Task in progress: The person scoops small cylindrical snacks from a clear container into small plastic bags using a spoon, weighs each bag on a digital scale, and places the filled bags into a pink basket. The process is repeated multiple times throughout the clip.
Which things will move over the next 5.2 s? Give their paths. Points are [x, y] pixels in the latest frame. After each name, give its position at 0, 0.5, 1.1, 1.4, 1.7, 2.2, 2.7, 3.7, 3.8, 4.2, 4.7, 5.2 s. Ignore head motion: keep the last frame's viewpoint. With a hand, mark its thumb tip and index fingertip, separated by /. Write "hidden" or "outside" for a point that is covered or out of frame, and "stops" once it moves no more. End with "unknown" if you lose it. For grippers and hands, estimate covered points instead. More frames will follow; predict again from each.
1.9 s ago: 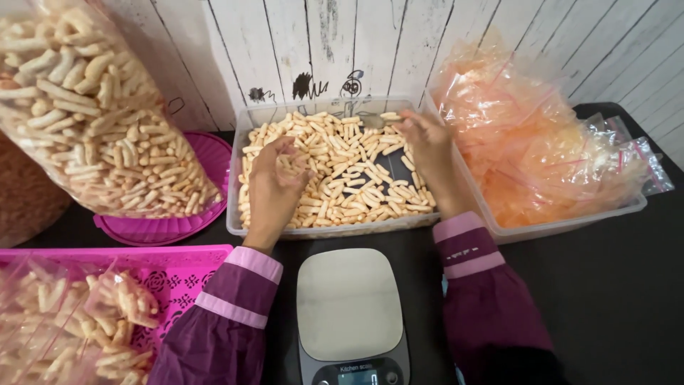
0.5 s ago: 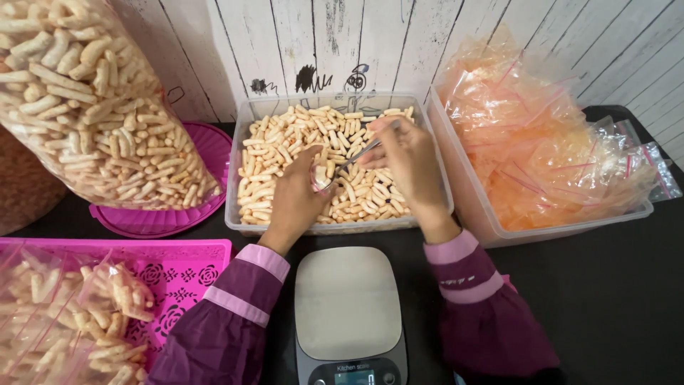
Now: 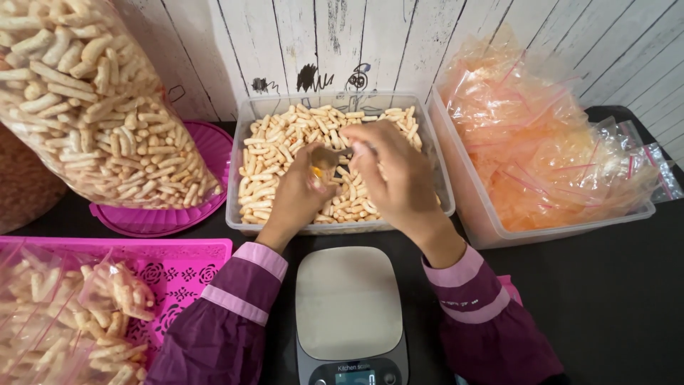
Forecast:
metal spoon: [344, 152] [394, 143] [384, 151] [352, 157] [354, 148] [394, 142] [368, 162] [376, 157] stops
small clear zip bag: [322, 171] [297, 160] [306, 170] [320, 176] [317, 174] [317, 187] [323, 183] [335, 186] [340, 191] [352, 268] [346, 317] [347, 315]
left hand: [349, 193]/[328, 143] [327, 156]/[301, 119] [327, 186]/[310, 147] [339, 187]/[325, 151] [342, 183]/[325, 142] [317, 166]/[330, 141] [309, 148]/[335, 133] [320, 157]/[322, 153] [325, 163]/[327, 158] [334, 241]/[342, 234] [321, 292]/[330, 277] [325, 284]/[327, 264]
right hand: [363, 146]/[345, 134] [420, 114]/[411, 115] [426, 123]/[417, 118] [392, 120]/[383, 109] [386, 132]/[376, 161] [433, 110]/[425, 103] [384, 146]/[390, 129] [345, 154]/[346, 147] [349, 157]/[350, 152] [367, 232]/[362, 223] [366, 284]/[356, 272] [376, 265]/[371, 256]

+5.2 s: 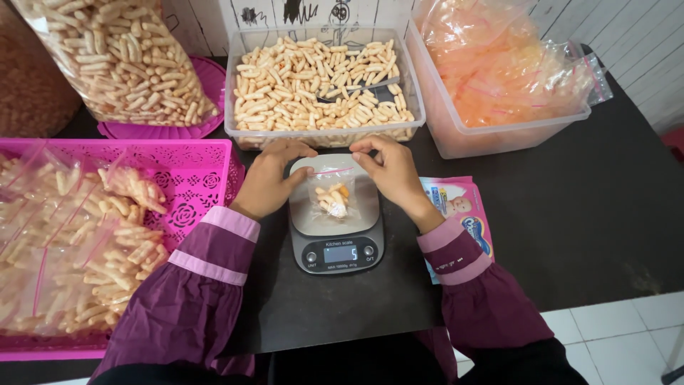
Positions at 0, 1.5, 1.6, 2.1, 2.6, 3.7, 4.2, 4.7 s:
small clear zip bag: [332, 196] [319, 120] [309, 117] [94, 189] [106, 307] [133, 273] hidden hidden
left hand: [314, 169]/[315, 154] [309, 108]/[312, 104] [301, 108]/[305, 104] [65, 177]/[72, 179] [86, 314]/[75, 278] [222, 136]/[220, 115] [330, 104]/[331, 95] [346, 100]/[348, 90]
right hand: [356, 156]/[352, 148] [320, 108]/[319, 98] [324, 104]/[322, 95] [343, 101]/[344, 100] [352, 102]/[353, 100] [350, 107]/[350, 104] [413, 41]/[410, 35] [512, 71]/[513, 57]

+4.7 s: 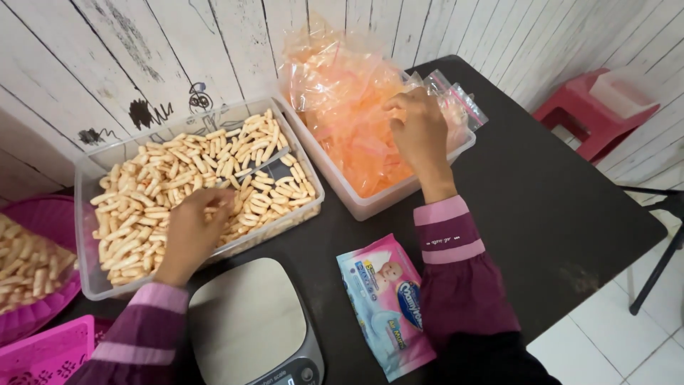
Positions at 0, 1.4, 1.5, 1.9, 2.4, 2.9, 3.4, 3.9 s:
small clear zip bag: hidden [372, 151] [340, 160] [220, 193] [198, 212] [192, 217] [185, 225] [169, 190]
left hand: [233, 208]/[233, 195] [346, 169]/[344, 108] [336, 184]/[335, 145] [209, 186]/[204, 181] [208, 206]/[198, 202] [216, 231]/[201, 173] [217, 233]/[209, 185] [175, 199]/[158, 172]
right hand: [393, 124]/[387, 113] [384, 96]/[386, 93] [345, 114]/[346, 108] [251, 184]/[244, 177] [204, 199]/[200, 197] [187, 211]/[179, 220] [188, 221]/[186, 233] [214, 190]/[192, 196]

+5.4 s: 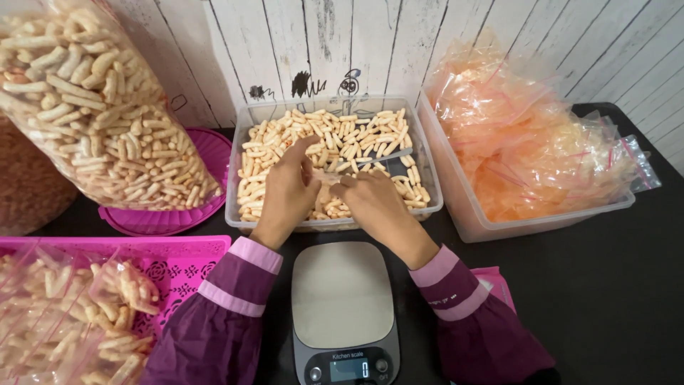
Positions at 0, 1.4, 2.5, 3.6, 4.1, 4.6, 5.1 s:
metal spoon: [376, 159] [360, 160] [371, 160] [332, 157] [394, 157] [384, 156] [353, 148]
small clear zip bag: [327, 190] [318, 174] [303, 169] [318, 176] [306, 164] [306, 165] [322, 175]
left hand: [313, 182]/[317, 140] [340, 188]/[333, 152] [315, 181]/[309, 153] [343, 193]/[326, 158] [328, 171]/[311, 150] [320, 173]/[306, 153] [344, 190]/[325, 161]
right hand: [344, 194]/[339, 199] [373, 153]/[368, 144] [388, 136]/[379, 134] [342, 141]/[333, 136] [412, 113]/[406, 115] [415, 127]/[408, 126] [371, 124]/[373, 111]

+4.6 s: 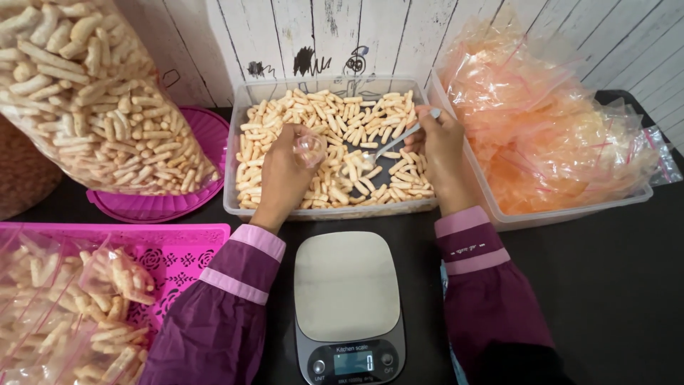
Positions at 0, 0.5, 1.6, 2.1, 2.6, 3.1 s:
metal spoon: [393, 142] [366, 135] [418, 96] [391, 142] [399, 132] [353, 147]
small clear zip bag: [310, 151] [326, 161] [310, 160] [309, 159] [310, 153] [332, 163]
left hand: [324, 160]/[311, 138] [350, 178]/[330, 147] [319, 138]/[317, 112] [311, 142]/[314, 114] [338, 156]/[321, 125] [361, 180]/[348, 134]
right hand: [426, 112]/[418, 111] [384, 108]/[385, 94] [475, 81]/[470, 71] [417, 112]/[412, 108] [442, 103]/[439, 98] [362, 125]/[364, 102]

